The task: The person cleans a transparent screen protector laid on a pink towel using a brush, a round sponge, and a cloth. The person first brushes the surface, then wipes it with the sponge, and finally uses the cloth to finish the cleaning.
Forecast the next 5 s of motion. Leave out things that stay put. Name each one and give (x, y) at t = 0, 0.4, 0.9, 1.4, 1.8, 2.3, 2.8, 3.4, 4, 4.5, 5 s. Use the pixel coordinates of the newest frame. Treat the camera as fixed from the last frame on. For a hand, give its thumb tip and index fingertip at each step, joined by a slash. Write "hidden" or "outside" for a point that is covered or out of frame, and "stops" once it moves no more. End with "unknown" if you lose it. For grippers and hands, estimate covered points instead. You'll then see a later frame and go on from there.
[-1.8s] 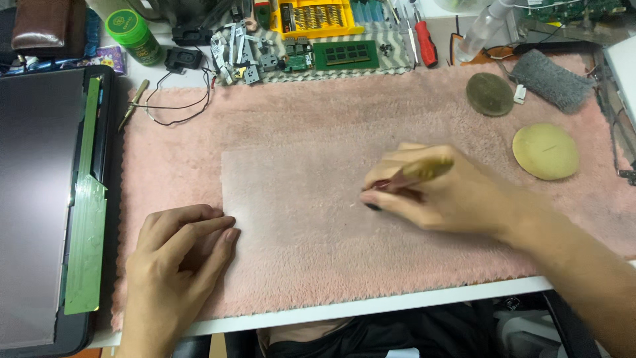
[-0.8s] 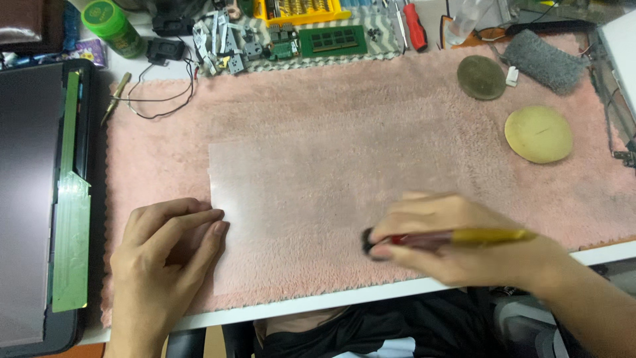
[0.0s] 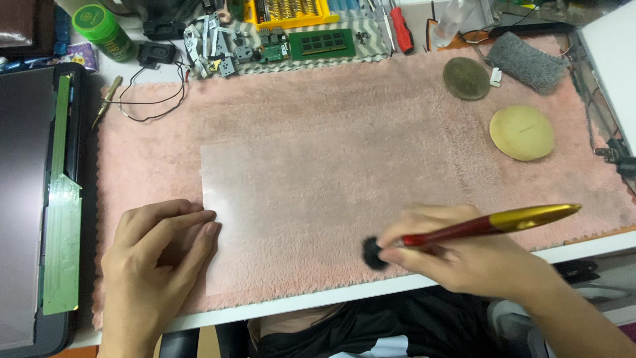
red and gold handled brush: (462, 230) (459, 225) (466, 174) (431, 157) (410, 136) (412, 124) (412, 93) (426, 89) (445, 122) (430, 127) (439, 163)
left hand: (213, 227)/(212, 215) (212, 228)/(210, 216) (213, 229)/(212, 218) (212, 229)/(211, 216) (211, 232)/(209, 218) (214, 230)/(210, 216) (212, 230)/(207, 214) (216, 225)/(223, 210) (244, 256)/(225, 208) (244, 243)/(222, 200) (241, 245)/(221, 201)
right hand: (392, 250)/(388, 247) (391, 244)/(387, 240) (399, 203)/(398, 208) (377, 179)/(372, 178) (368, 164)/(362, 167) (370, 157)/(370, 167) (370, 131)/(365, 145) (386, 121)/(383, 130) (409, 161)/(404, 169) (391, 156)/(388, 165) (406, 193)/(403, 199)

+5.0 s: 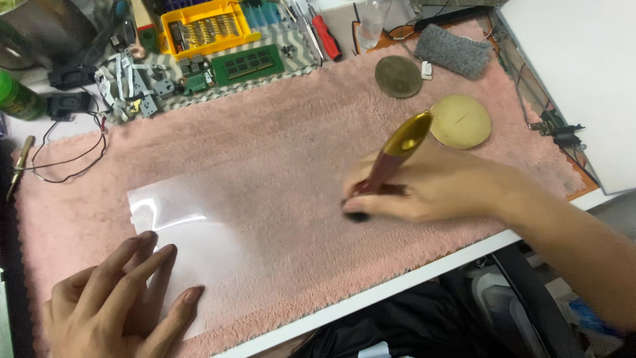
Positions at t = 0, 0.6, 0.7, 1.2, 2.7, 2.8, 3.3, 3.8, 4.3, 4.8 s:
red and gold handled brush: (384, 169) (384, 190) (402, 202) (425, 199) (443, 167) (441, 179) (447, 186) (439, 163) (419, 102) (392, 70)
left hand: (199, 292)/(167, 250) (195, 294)/(168, 254) (198, 290)/(169, 252) (196, 287)/(168, 249) (475, 324)/(480, 312) (421, 309)/(429, 298) (402, 302)/(387, 283) (385, 271)/(389, 278) (383, 267)/(388, 272) (374, 267)/(385, 269)
right hand: (355, 206)/(357, 211) (346, 213)/(341, 215) (361, 231)/(358, 231) (385, 222)/(380, 219) (384, 200)/(380, 196) (386, 216)/(387, 217) (399, 219)/(419, 225) (383, 194)/(384, 194) (374, 144)/(373, 154) (352, 113)/(348, 118)

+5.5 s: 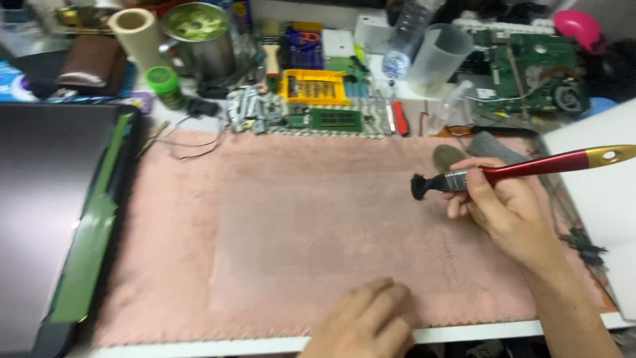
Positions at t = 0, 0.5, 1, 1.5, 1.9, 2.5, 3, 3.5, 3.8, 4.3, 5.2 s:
red and gold handled brush: (522, 169) (258, 143) (329, 159) (451, 159) (233, 182) (365, 175) (436, 159) (215, 193) (378, 189) (365, 189) (476, 202)
left hand: (414, 326)/(405, 316) (226, 220)/(224, 214) (225, 225)/(225, 218) (225, 225)/(222, 212) (227, 226)/(210, 188) (224, 224)/(218, 199) (219, 217)/(226, 208) (211, 222)/(221, 208) (226, 228)/(228, 209) (221, 222)/(226, 208) (228, 225)/(227, 209)
right hand: (470, 172)/(452, 172) (232, 167)/(237, 172) (308, 173)/(304, 175) (429, 175)/(429, 181) (224, 198)/(215, 187) (356, 192)/(366, 196) (404, 183)/(398, 178) (211, 215)/(214, 218) (361, 206)/(364, 210) (335, 213)/(332, 208) (436, 222)/(436, 214)

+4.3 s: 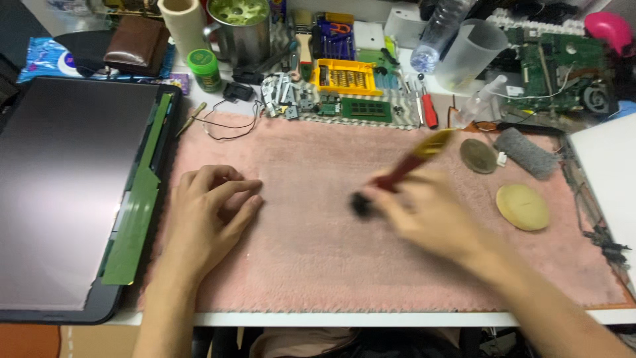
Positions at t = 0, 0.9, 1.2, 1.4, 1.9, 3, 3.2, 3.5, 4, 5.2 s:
red and gold handled brush: (399, 173) (503, 193) (318, 198) (228, 206) (520, 221) (558, 244) (477, 234) (262, 247) (577, 262) (598, 196)
right hand: (370, 194)/(364, 191) (465, 209)/(463, 202) (302, 212)/(299, 217) (239, 224)/(244, 222) (479, 236)/(472, 230) (495, 249)/(486, 242) (422, 242)/(412, 234) (249, 256)/(253, 257) (499, 263)/(490, 259) (563, 218)/(567, 206)

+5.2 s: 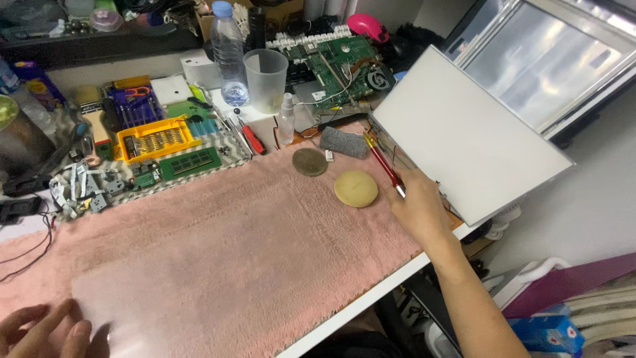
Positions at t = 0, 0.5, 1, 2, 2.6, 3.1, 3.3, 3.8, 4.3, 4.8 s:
red and gold handled brush: (386, 166) (389, 186) stops
transparent screen protector sheet: (204, 273) (229, 278) (229, 267) (231, 283) (224, 284) (215, 283) (209, 291) (213, 279) stops
olive-green round sponge: (309, 162) (309, 162) (309, 162) (309, 162) (309, 162) (298, 157) (263, 181) (202, 273) (214, 264) (211, 268)
left hand: (103, 326)/(86, 320) (88, 331)/(61, 298) (50, 330)/(46, 296) (67, 332)/(56, 304) (81, 321)/(79, 288) (51, 324)/(20, 299) (45, 330)/(10, 309) (47, 337)/(23, 301) (5, 357)/(3, 316) outside
right hand: (387, 187)/(387, 175) (320, 203)/(316, 194) (328, 215)/(308, 191) (351, 219)/(343, 179) (330, 185)/(321, 156) (289, 176)/(270, 144) (260, 196)/(250, 169) (204, 303)/(181, 278) (226, 288)/(199, 262) (224, 303)/(202, 277)

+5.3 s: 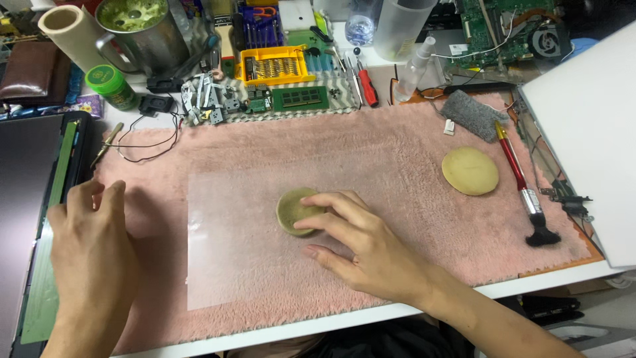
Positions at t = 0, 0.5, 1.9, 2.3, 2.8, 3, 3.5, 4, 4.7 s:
olive-green round sponge: (300, 212) (299, 212) (200, 186) (231, 185) (322, 174) (370, 167) (353, 166) (198, 216) (222, 215)
left hand: (102, 232)/(119, 188) (107, 229)/(121, 206) (191, 223)/(148, 189) (189, 224)/(157, 194) (191, 231)/(154, 190) (189, 233)/(152, 192) (189, 235)/(167, 181) (212, 259)/(183, 186) (211, 270)/(190, 190)
right hand: (309, 251)/(298, 229) (391, 182)/(390, 143) (174, 211)/(160, 196) (212, 205)/(196, 194) (313, 189)/(292, 180) (362, 184)/(341, 171) (346, 187)/(328, 162) (179, 242)/(159, 224) (217, 231)/(196, 214)

